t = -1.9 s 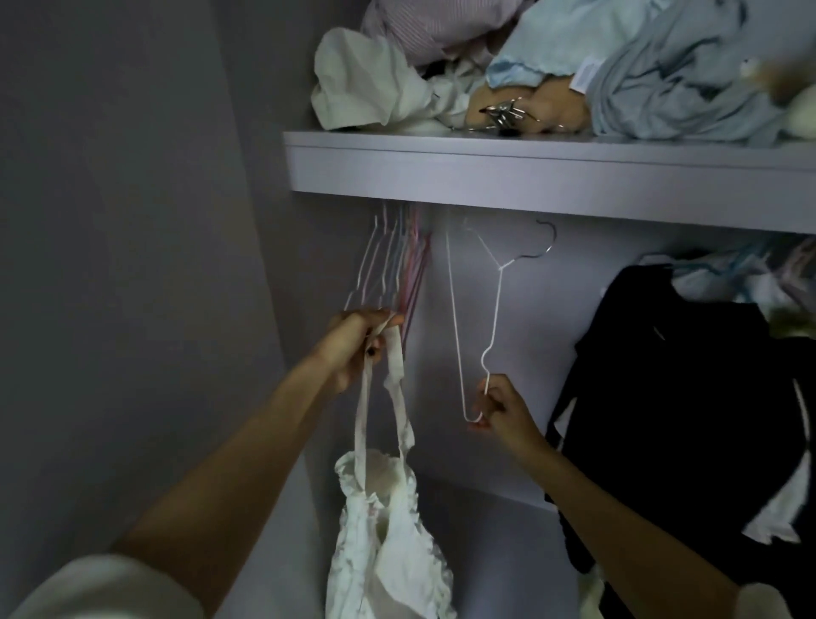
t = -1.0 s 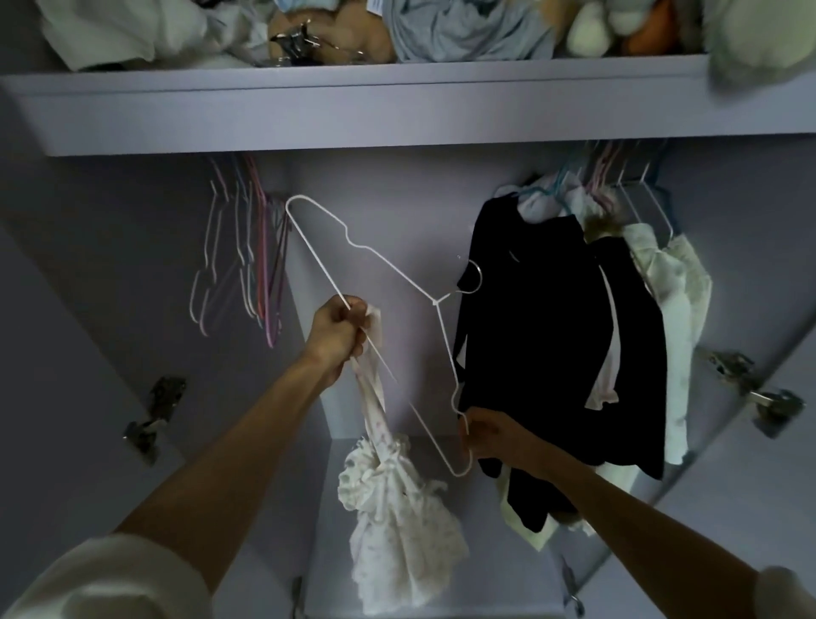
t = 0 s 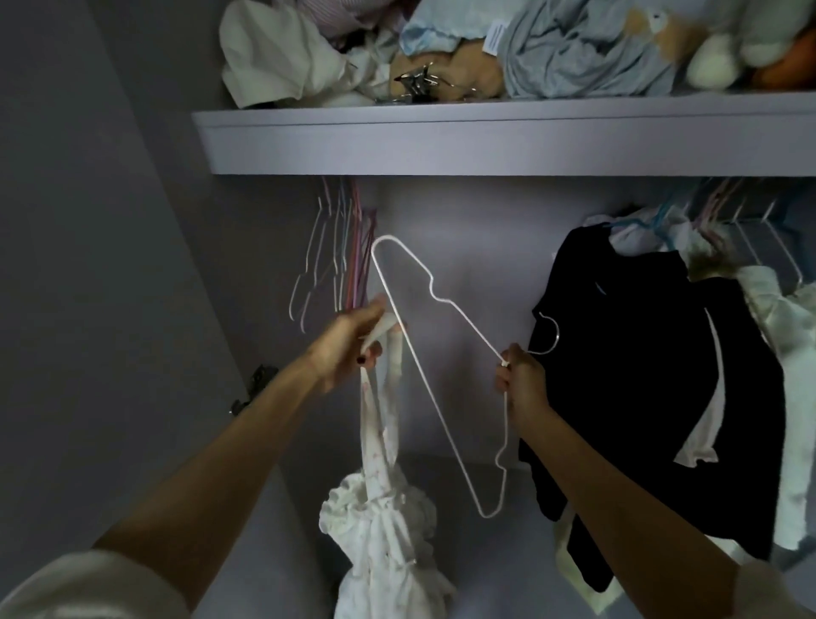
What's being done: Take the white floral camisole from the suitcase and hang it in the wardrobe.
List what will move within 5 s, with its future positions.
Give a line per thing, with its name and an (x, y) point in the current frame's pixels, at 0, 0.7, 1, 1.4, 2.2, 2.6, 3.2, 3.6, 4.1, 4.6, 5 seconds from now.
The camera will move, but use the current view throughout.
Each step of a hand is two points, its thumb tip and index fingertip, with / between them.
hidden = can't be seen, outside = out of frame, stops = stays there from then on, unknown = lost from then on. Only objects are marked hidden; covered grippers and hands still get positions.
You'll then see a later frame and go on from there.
white floral camisole: (386, 551) (387, 527) (402, 505) (418, 510) (406, 540) (442, 494) (450, 531) (421, 527) (411, 493) (430, 481) (454, 489)
white wire hanger: (456, 370) (446, 356) (424, 320) (420, 269) (401, 277) (397, 272) (395, 277) (365, 277) (343, 287) (364, 263) (430, 305)
left hand: (386, 300)/(404, 320) (368, 332)/(364, 333) (391, 324)/(360, 314) (418, 325)/(416, 361) (402, 322)/(402, 351) (398, 319)/(397, 344) (401, 326)/(399, 354) (373, 325)/(369, 353) (358, 331)/(360, 359) (394, 303)/(404, 332) (420, 336)/(418, 363)
right hand: (509, 349)/(506, 357) (494, 317)/(483, 332) (484, 291)/(475, 305) (486, 255)/(468, 270) (451, 506)/(457, 509) (516, 438)/(522, 454) (541, 463)/(542, 461) (509, 450)/(499, 453) (464, 379)/(446, 349) (451, 330)/(437, 319) (511, 311)/(521, 328)

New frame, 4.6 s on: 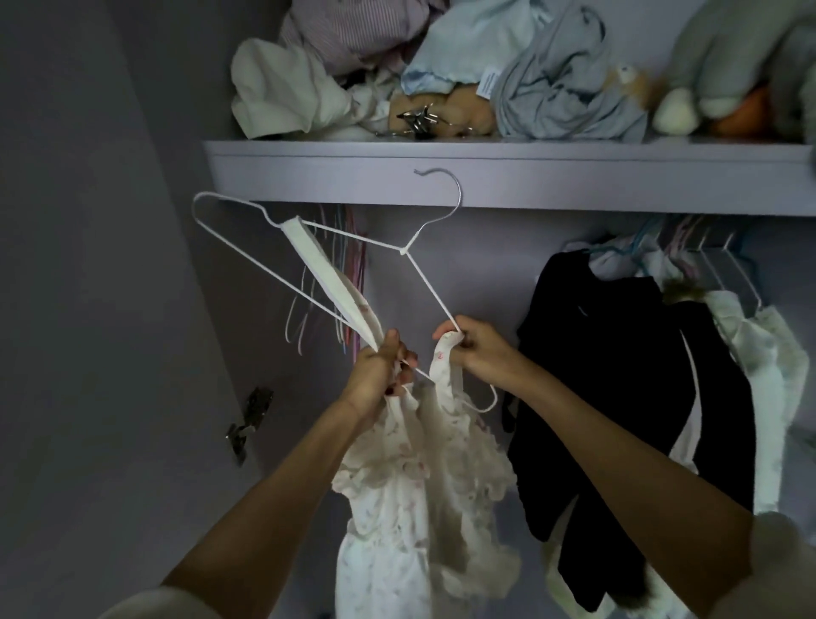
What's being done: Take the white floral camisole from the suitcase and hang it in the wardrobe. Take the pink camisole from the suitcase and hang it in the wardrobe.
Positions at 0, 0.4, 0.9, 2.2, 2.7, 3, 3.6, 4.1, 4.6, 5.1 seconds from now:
white floral camisole: (423, 504) (447, 513) (487, 536) (549, 407) (549, 437) (542, 468) stops
white wire hanger: (370, 287) (430, 327) (485, 358) (601, 293) (611, 292) (614, 303) stops
left hand: (395, 325)/(406, 353) (419, 358)/(417, 384) (406, 361)/(381, 369) (502, 248)/(517, 175) (489, 270)/(506, 196) (427, 367)/(420, 324) outside outside outside outside
right hand: (449, 351)/(436, 341) (506, 333)/(516, 349) (571, 358)/(578, 375) (632, 294)/(641, 288) (601, 321)/(619, 287) (527, 385)/(510, 371) outside outside outside outside

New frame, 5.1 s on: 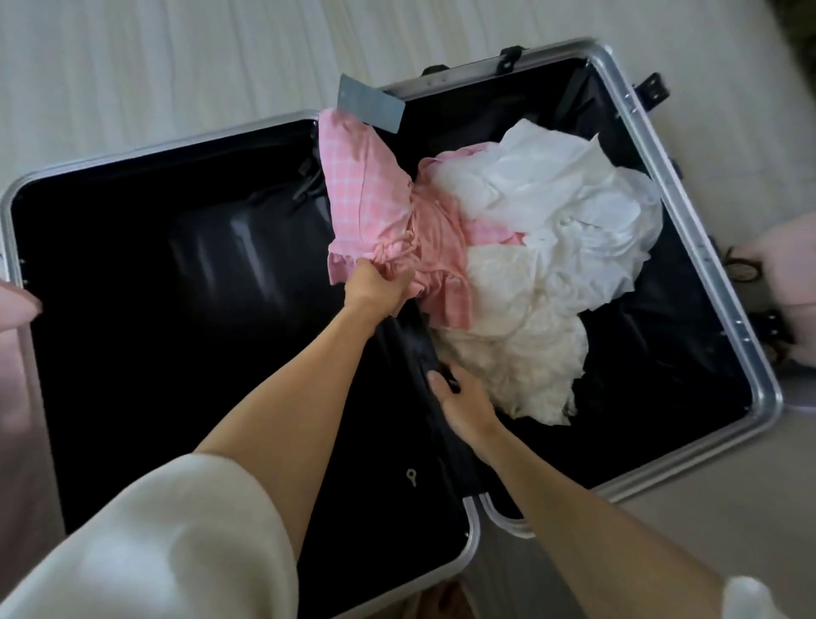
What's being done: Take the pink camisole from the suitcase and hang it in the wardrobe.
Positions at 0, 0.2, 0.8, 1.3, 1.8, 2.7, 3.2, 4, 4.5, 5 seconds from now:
pink checked camisole: (395, 223) (393, 230) (521, 440) hidden hidden hidden hidden hidden hidden hidden
right hand: (430, 374)/(423, 370) (448, 383)/(446, 385) unknown

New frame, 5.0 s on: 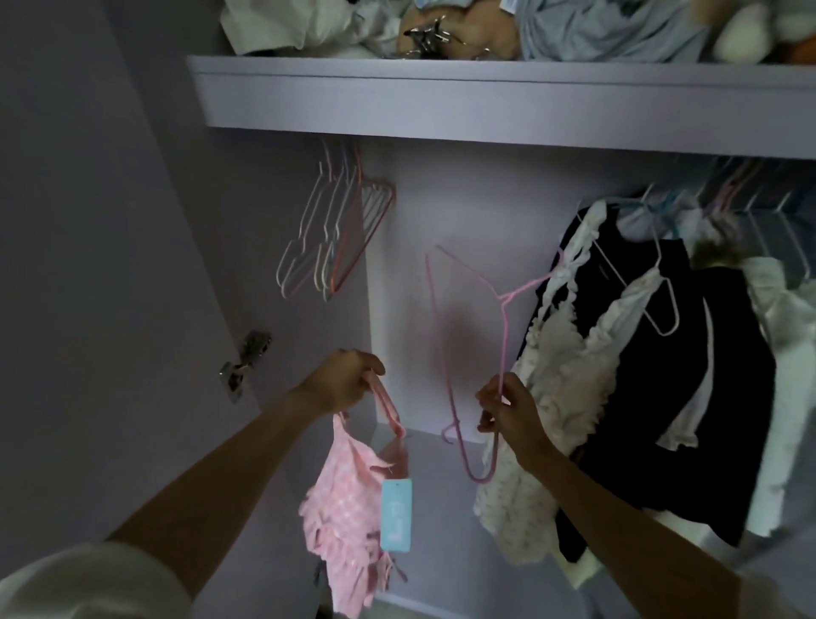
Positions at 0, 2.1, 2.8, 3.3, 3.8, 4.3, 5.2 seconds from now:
pink checked camisole: (354, 510) (351, 458) (359, 425) (341, 477) (350, 458) (370, 455) (356, 441)
pink plastic hanger: (474, 351) (432, 369) (406, 294) (389, 297) (377, 261) (348, 254) (335, 255)
left hand: (362, 381)/(381, 371) (355, 349)/(366, 311) (361, 285)/(304, 257) (361, 338)/(366, 344) (361, 302)/(371, 328) (339, 301)/(352, 325) (321, 296)/(338, 311)
right hand: (485, 399)/(485, 389) (506, 346)/(492, 359) (496, 280)/(475, 301) (482, 285)/(459, 307) (439, 350)/(451, 355) (413, 465)/(407, 465) (456, 410)/(451, 407)

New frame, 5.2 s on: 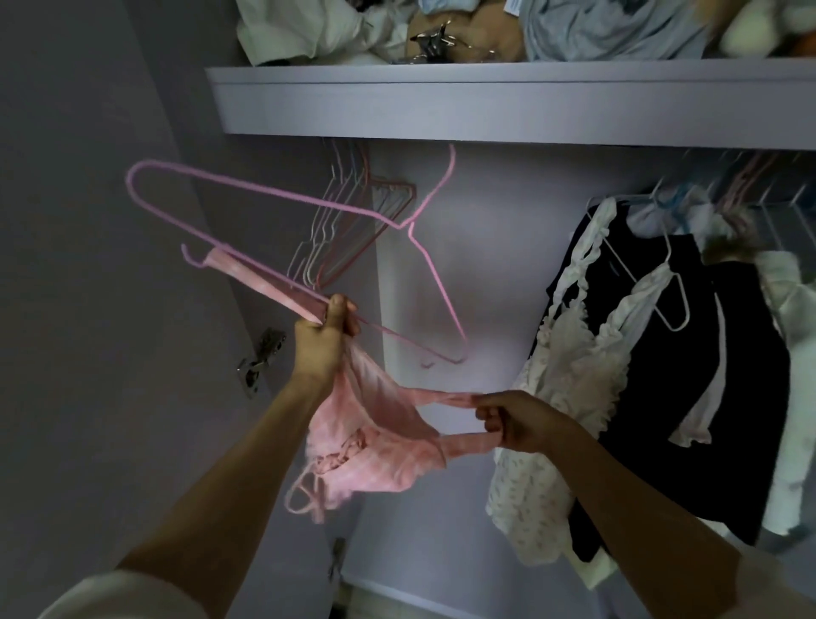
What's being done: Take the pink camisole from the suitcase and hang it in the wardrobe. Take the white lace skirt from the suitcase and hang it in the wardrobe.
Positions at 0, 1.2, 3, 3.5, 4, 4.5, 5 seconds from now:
pink checked camisole: (372, 434) (405, 428) hidden (549, 361) (544, 365) stops
pink plastic hanger: (351, 255) (385, 256) hidden (636, 269) (659, 315) stops
left hand: (338, 294)/(355, 309) (370, 290)/(390, 307) (527, 197)/(553, 103) (503, 232)/(527, 145) (429, 429)/(426, 364) outside outside
right hand: (470, 405)/(465, 403) (519, 347)/(517, 343) unknown

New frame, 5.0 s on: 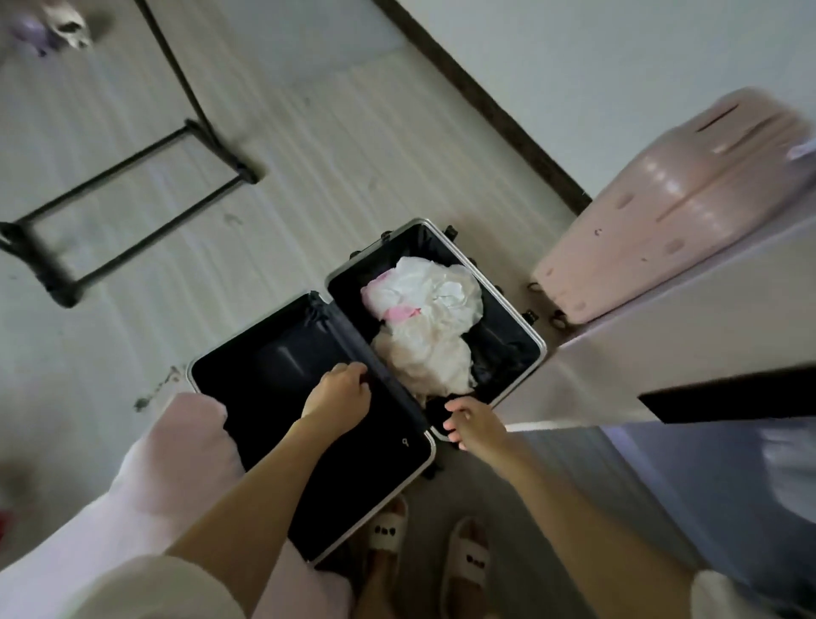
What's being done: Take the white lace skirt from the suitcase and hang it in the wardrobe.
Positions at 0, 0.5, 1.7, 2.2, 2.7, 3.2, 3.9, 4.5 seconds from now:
white lace skirt: (425, 355) (425, 355) (426, 324) (444, 238) (498, 466) outside hidden hidden
left hand: (364, 382)/(364, 369) (382, 375)/(374, 354) (389, 339)/(377, 302) (473, 293)/(438, 157) (509, 389)/(532, 398) outside unknown
right hand: (455, 412)/(443, 409) (430, 386)/(435, 377) (460, 292)/(469, 294) (564, 134)/(557, 129) (660, 321)/(623, 330) outside unknown

